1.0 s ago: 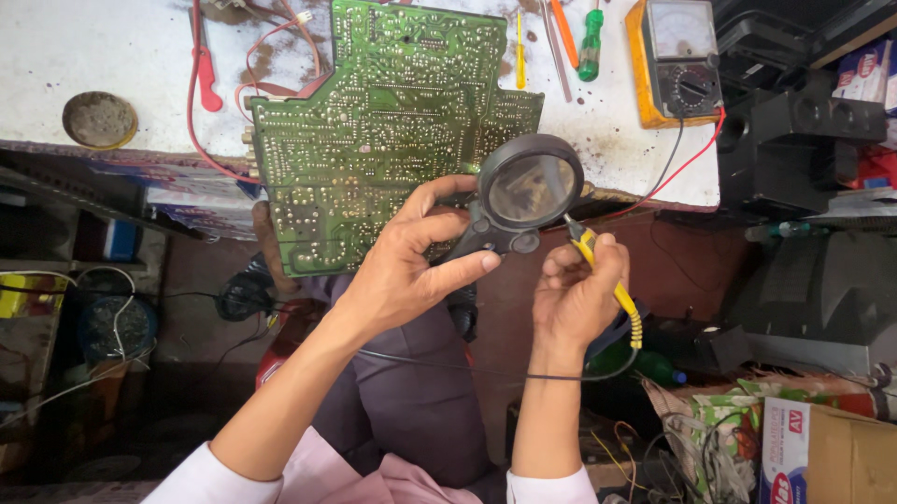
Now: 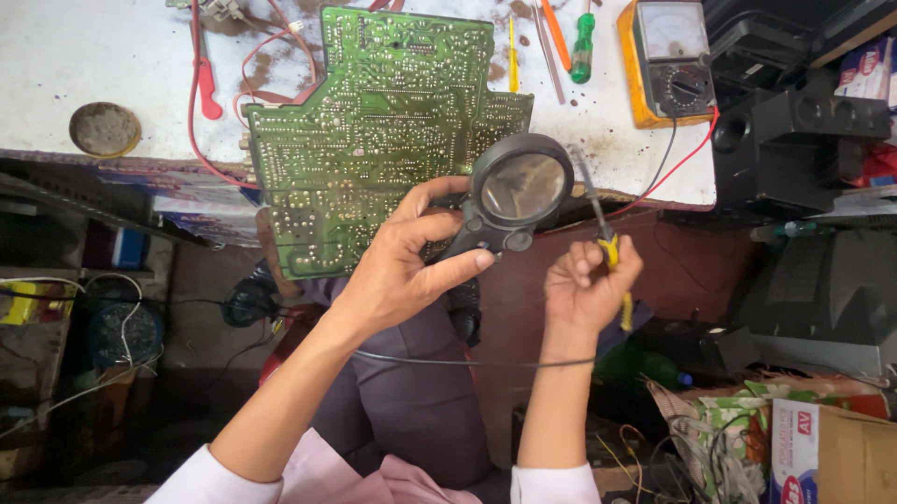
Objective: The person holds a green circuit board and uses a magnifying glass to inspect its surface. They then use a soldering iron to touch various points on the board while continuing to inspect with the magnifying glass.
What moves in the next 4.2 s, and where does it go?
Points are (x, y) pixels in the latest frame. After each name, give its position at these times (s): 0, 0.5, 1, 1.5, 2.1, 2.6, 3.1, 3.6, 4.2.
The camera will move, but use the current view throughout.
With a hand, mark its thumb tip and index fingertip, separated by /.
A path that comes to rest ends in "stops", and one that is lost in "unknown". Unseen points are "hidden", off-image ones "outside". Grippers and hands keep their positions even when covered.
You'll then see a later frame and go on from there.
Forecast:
yellow soldering iron: (610, 245) (584, 237) (584, 235) (588, 227) (596, 241) (603, 217) (611, 206) (606, 225) (608, 234)
right hand: (630, 240)/(608, 248) (611, 233)/(596, 237) (608, 227)/(593, 233) (607, 215)/(593, 227) (619, 225)/(600, 237) (628, 208)/(617, 219) (631, 194)/(625, 202) (639, 221)/(622, 231) (635, 227)/(615, 237)

